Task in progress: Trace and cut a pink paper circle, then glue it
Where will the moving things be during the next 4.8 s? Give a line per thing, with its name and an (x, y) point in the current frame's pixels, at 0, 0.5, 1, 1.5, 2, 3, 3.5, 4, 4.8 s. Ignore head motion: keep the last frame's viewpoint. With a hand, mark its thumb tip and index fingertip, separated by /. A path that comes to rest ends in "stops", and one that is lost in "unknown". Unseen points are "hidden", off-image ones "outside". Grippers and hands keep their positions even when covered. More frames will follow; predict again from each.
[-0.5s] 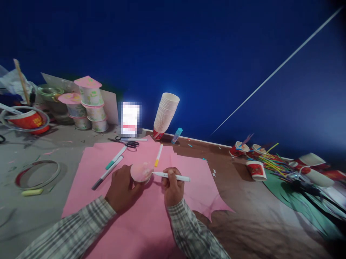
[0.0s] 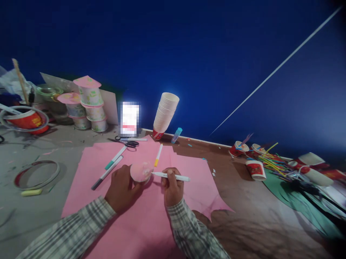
white marker pen: (170, 176) (170, 177) (171, 177) (174, 174) (175, 173) (160, 174) (162, 172) (173, 172) (164, 186)
left hand: (146, 178)/(138, 181) (146, 179)/(138, 181) (147, 179)/(138, 182) (145, 179)/(137, 181) (140, 179)/(138, 170) (141, 182)/(137, 172) unknown
right hand: (169, 170)/(164, 174) (169, 171)/(163, 174) (170, 170)/(164, 174) (176, 168)/(169, 169) (173, 168)/(168, 163) (150, 179)/(156, 162) (150, 180)/(158, 163) (165, 172)/(170, 162) (163, 186)/(155, 179)

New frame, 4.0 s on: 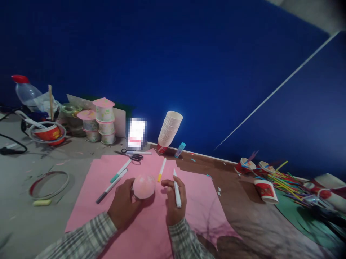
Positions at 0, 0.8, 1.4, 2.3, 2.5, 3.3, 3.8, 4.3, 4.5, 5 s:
white marker pen: (177, 189) (167, 204) (166, 204) (166, 202) (165, 203) stops
left hand: (148, 195)/(141, 182) (149, 198)/(141, 188) stops
right hand: (169, 188)/(174, 178) (166, 204)/(158, 196) (164, 203)/(157, 195) (165, 201)/(157, 194) (165, 202)/(157, 195) (165, 202)/(157, 196) (164, 203)/(157, 196) stops

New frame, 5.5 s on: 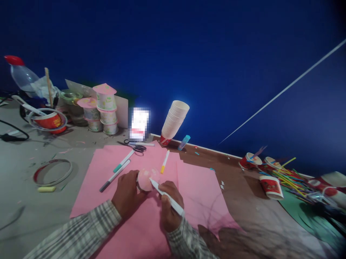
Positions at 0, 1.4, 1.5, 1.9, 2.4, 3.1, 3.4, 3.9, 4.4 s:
white marker pen: (167, 197) (166, 199) (166, 199) (167, 200) (166, 201) (167, 200) (167, 198) (167, 201) (165, 207)
left hand: (150, 189)/(144, 181) (150, 188)/(143, 181) (150, 188)/(143, 180) (150, 188)/(144, 181) (150, 189)/(144, 180) (150, 188)/(143, 181) (150, 188)/(143, 180) (150, 189)/(143, 181) (151, 194)/(146, 170)
right hand: (163, 196)/(159, 188) (164, 197)/(158, 190) (163, 198)/(158, 191) (164, 198)/(158, 191) (164, 199)/(158, 193) (164, 198)/(158, 190) (163, 198)/(158, 189) (165, 199)/(159, 191) (163, 208)/(156, 198)

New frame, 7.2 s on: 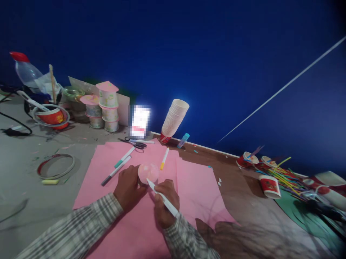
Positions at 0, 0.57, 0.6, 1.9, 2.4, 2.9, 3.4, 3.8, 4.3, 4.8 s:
white marker pen: (163, 198) (163, 198) (164, 198) (169, 193) (169, 192) (170, 192) (171, 190) (171, 190) (169, 195) (169, 194)
right hand: (157, 194)/(154, 190) (158, 194)/(154, 190) (158, 194)/(154, 190) (165, 189)/(162, 186) (165, 189)/(161, 186) (166, 187)/(162, 186) (166, 186)/(162, 183) (167, 186)/(163, 183) (165, 191)/(161, 188) (165, 190)/(161, 187)

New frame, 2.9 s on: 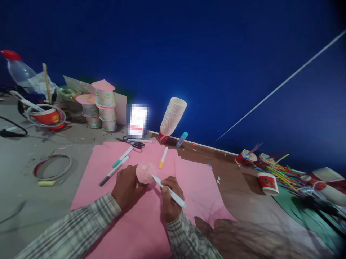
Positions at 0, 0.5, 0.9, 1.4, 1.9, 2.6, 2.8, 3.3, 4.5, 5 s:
white marker pen: (169, 191) (169, 189) (169, 189) (167, 194) (167, 193) (166, 195) (165, 195) (165, 194) (162, 194) (170, 192)
right hand: (165, 187)/(160, 185) (165, 186)/(160, 182) (165, 186)/(161, 182) (163, 190)/(159, 187) (163, 189)/(159, 186) (162, 191)/(158, 188) (161, 191)/(157, 189) (162, 190)/(157, 188) (158, 190)/(154, 187) (167, 187)/(162, 186)

